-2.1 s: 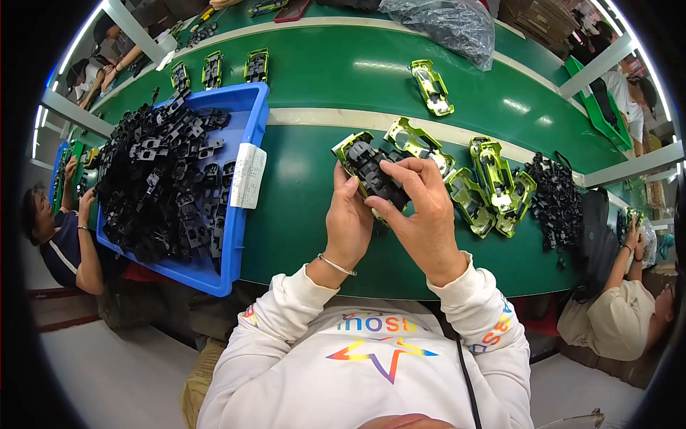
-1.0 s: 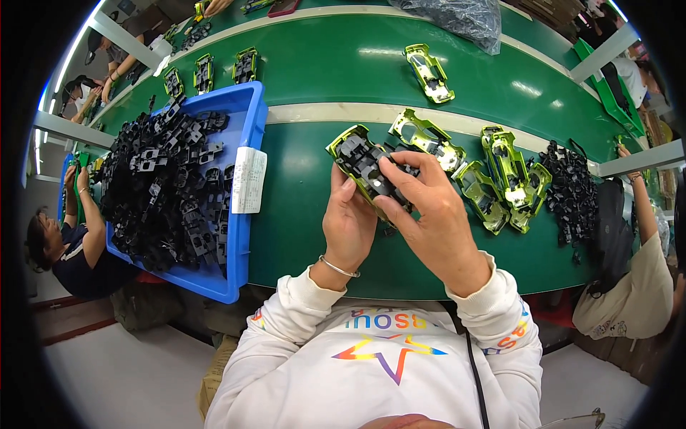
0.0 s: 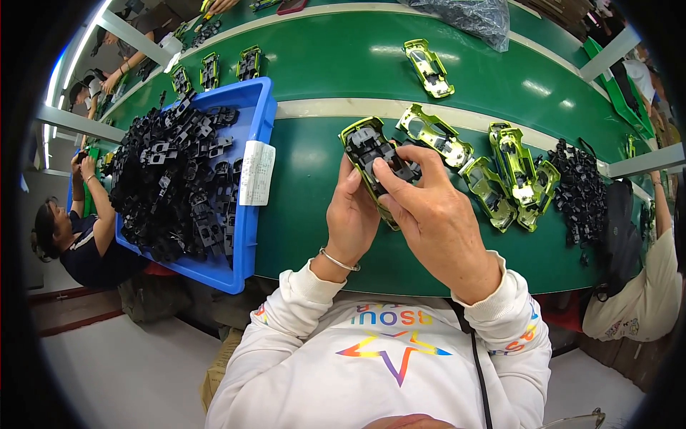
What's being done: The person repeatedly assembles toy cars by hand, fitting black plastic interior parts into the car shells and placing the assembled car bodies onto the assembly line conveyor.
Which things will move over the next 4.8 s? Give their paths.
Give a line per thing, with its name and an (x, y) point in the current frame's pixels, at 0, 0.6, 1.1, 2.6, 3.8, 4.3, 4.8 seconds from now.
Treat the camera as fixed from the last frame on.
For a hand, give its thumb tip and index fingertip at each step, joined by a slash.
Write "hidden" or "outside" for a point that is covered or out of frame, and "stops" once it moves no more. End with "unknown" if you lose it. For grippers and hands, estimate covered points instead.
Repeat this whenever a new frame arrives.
lime green car shell: (375, 169) (376, 178) (315, 140) (363, 184) (326, 54) (314, 44) (314, 44)
black plastic car interior: (376, 159) (375, 163) (314, 134) (362, 176) (326, 52) (313, 42) (313, 42)
small black seat piece: hidden hidden (394, 215) (374, 194) hidden hidden hidden
lime green car shell: (428, 69) (428, 69) (428, 69) (428, 69) (428, 69) (428, 69) (367, 79)
black plastic car interior: hidden hidden (412, 159) (412, 159) (412, 159) (412, 159) (408, 183)
left hand: (355, 170)/(369, 137) (370, 169)/(376, 142) (301, 123)/(314, 110) (377, 203)/(334, 143) (320, 47)/(308, 39) (377, 42)/(344, 31) (354, 73)/(345, 74)
right hand: (393, 203)/(383, 169) (408, 206)/(387, 180) (419, 227)/(418, 212) (393, 175)/(392, 175) (425, 225)/(421, 214) (425, 228)/(424, 212) (421, 221)/(422, 202)

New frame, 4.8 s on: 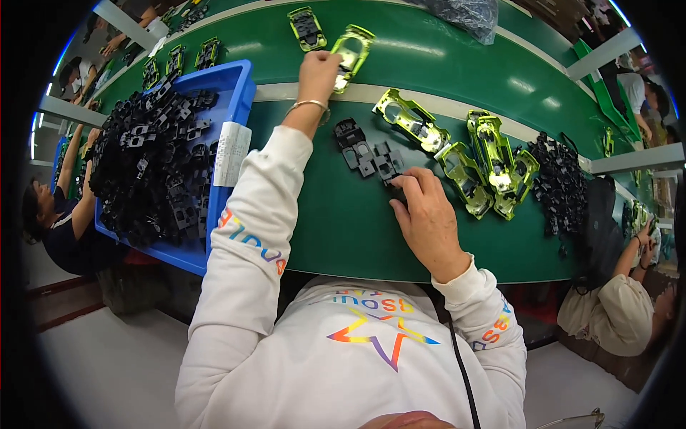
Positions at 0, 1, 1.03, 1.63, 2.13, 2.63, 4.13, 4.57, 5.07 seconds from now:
lime green car shell: (349, 58) (327, 168) (327, 168) (326, 143) (324, 138) (327, 140) (350, 147) (380, 158) (363, 167)
black plastic car interior: (386, 164) (358, 164) (355, 160) (345, 149) (344, 146) (344, 138) (314, 141) (322, 142) (330, 148)
handful of small black seat pieces: hidden hidden hidden hidden hidden hidden hidden (542, 235) (411, 197)
left hand: (339, 56)/(330, 57) (306, 150)/(335, 126) (310, 151)/(338, 129) (311, 155)/(347, 131) (307, 154)/(340, 130) (318, 148)/(342, 130) (311, 134)/(318, 122) (319, 137)/(324, 121) (324, 146)/(332, 129)
right hand: (398, 202)/(399, 183) (364, 195)/(381, 162) (360, 191)/(377, 159) (348, 177)/(360, 149) (349, 172)/(364, 144) (363, 185)/(350, 148) (478, 209)/(481, 188) (528, 232)/(536, 226) (402, 218)/(396, 201)

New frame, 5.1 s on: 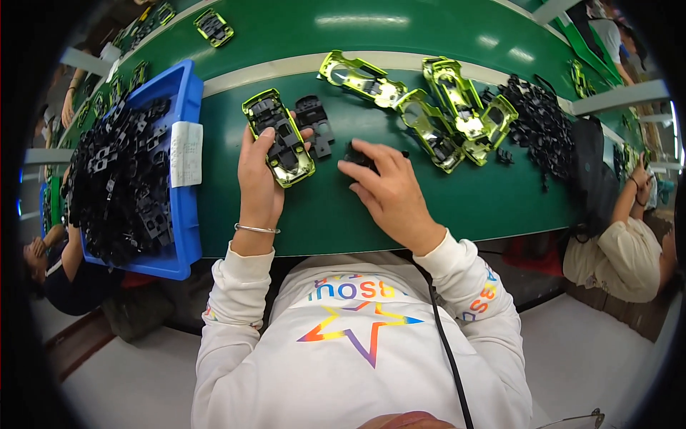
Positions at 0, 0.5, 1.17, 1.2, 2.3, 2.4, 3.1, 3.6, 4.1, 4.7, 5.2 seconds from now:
lime green car shell: (278, 137) (262, 134) (265, 143) (263, 142) (232, 130) (236, 130) (268, 142) (259, 43) (261, 18) (212, 28) (212, 28)
black plastic car interior: (275, 129) (259, 125) (259, 133) (257, 132) (231, 123) (235, 122) (264, 125) (257, 37) (260, 15) (211, 27) (211, 27)
handful of small black seat pieces: (364, 161) (335, 154) stops
small black seat piece: hidden (387, 150) (313, 161) (309, 160) (281, 140) (278, 139) (294, 144) hidden hidden hidden hidden
lime green car shell: (362, 80) (362, 80) (362, 80) (362, 80) (362, 80) (362, 80) (362, 80) (358, 80) (343, 75) (249, 127) (271, 137)
black plastic car interior: (314, 124) (314, 124) (314, 124) (314, 124) (314, 124) (314, 124) (314, 124) (314, 124) (314, 124) (307, 120) (264, 138)
left hand: (266, 128)/(274, 110) (255, 127)/(263, 109) (274, 137)/(275, 114) (272, 136)/(274, 113) (282, 154)/(244, 109) (277, 150)/(246, 108) (285, 146)/(279, 107) (258, 44)/(260, 34) (267, 13)/(234, 13) (200, 120)/(231, 99) (218, 128)/(258, 106)
right hand: (365, 186)/(353, 168) (403, 170)/(389, 154) (322, 173)/(315, 152) (323, 169)/(316, 151) (291, 132)/(296, 132) (289, 132)/(294, 131) (295, 137)/(302, 124) (380, 113)/(383, 80) (362, 91)/(360, 49) (314, 152)/(309, 124) (292, 140)/(282, 123)

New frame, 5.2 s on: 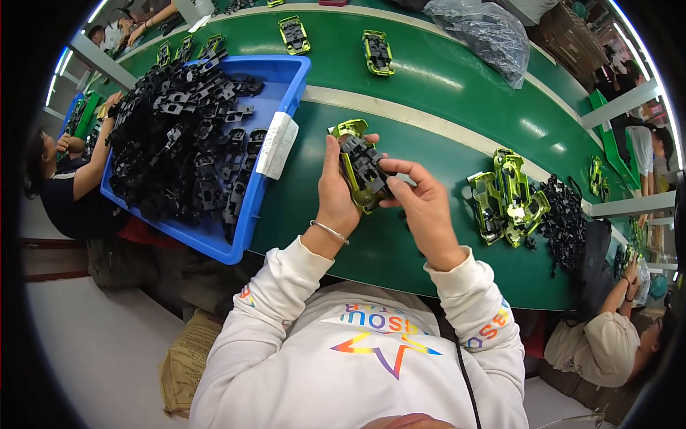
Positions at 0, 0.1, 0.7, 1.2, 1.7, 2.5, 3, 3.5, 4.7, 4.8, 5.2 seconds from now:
lime green car shell: (357, 166) (360, 167) (358, 170) (360, 174) (357, 168) (366, 171) (372, 175) (359, 149) (383, 169) stops
black plastic car interior: (366, 167) (368, 165) (367, 155) (385, 153) (363, 160) (369, 161) (374, 159) (358, 141) (383, 157) stops
small black seat piece: hidden hidden hidden hidden hidden hidden hidden (465, 191) (385, 176) stops
left hand: (323, 138)/(364, 136) (326, 139)/(369, 138) (319, 144)/(356, 124) (325, 145)/(364, 129) (322, 151)/(354, 128) (331, 149)/(370, 133) (355, 156)/(379, 143) (354, 131)/(357, 114) (389, 181)/(361, 117) (382, 176)/(358, 119) (380, 169)/(370, 125)
right hand: (391, 180)/(384, 161) (384, 189)/(383, 165) (393, 195)/(395, 163) (415, 192)/(414, 171) (378, 203)/(382, 177) (378, 207)/(373, 172) (381, 206)/(377, 178) (465, 203)/(462, 186) (394, 169)/(398, 168) (395, 169)/(399, 165) (396, 169)/(397, 161)

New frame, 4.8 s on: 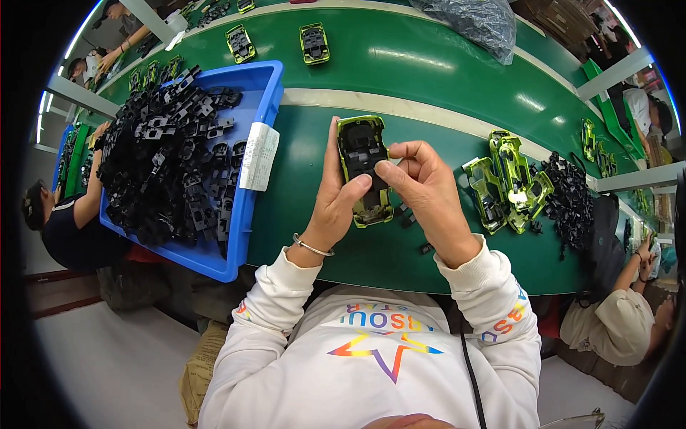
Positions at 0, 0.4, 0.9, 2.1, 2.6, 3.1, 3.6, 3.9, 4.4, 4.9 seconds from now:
lime green car shell: (366, 171) (369, 166) (382, 77) (357, 51) stops
black plastic car interior: (363, 158) (371, 153) (388, 68) (357, 50) stops
bunch of black plastic car interiors: hidden hidden hidden (220, 190) (224, 189) (213, 168) (310, 114) (393, 154) (407, 162) (407, 162)
lime green car shell: (486, 194) (486, 194) (486, 194) hidden hidden hidden hidden hidden (499, 193) (481, 171)
left hand: (367, 176)/(337, 118) (367, 168)/(353, 122) (384, 71)/(385, 58) (242, 218)/(191, 175) (239, 217)/(197, 165) (220, 201)/(198, 147) (306, 162)/(321, 92) (372, 182)/(393, 137) (385, 172)/(396, 137) (391, 173)/(422, 146)
right hand: (380, 167)/(386, 161) (382, 166)/(384, 157) (451, 195)/(442, 183) (253, 194)/(223, 136) (235, 188)/(223, 149) (210, 163)/(195, 135) (323, 104)/(310, 63) (403, 143)/(402, 115) (503, 180)/(520, 149) (459, 203)/(482, 138)

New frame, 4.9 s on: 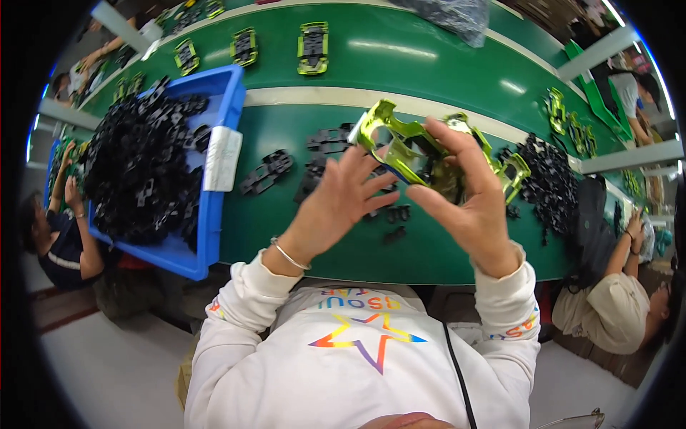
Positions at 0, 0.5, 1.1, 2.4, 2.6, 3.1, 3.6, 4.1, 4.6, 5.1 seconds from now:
lime green car shell: (405, 150) (246, 212) (271, 175) (275, 193) (272, 194) (277, 183) (285, 173) (290, 174) (300, 179) (301, 178)
black plastic car interior: (312, 177) (312, 182) (332, 178) (341, 219) (339, 215) (326, 190) (289, 175) (290, 168) (299, 169) (300, 163)
left hand: (333, 163)/(375, 134) (216, 202)/(250, 177) (239, 163)/(274, 146) (242, 184)/(274, 165) (241, 184)/(272, 167) (246, 179)/(274, 154) (259, 179)/(293, 157) (263, 177)/(303, 154) (265, 177)/(312, 157) (266, 172)/(319, 158)
right hand: (413, 188)/(432, 119) (339, 187)/(320, 173) (362, 170)/(348, 157) (353, 246)/(356, 212) (359, 236)/(352, 197) (349, 224)/(343, 182) (303, 208)/(303, 171) (311, 212)/(298, 181) (323, 216)/(296, 185) (313, 211)/(291, 181)

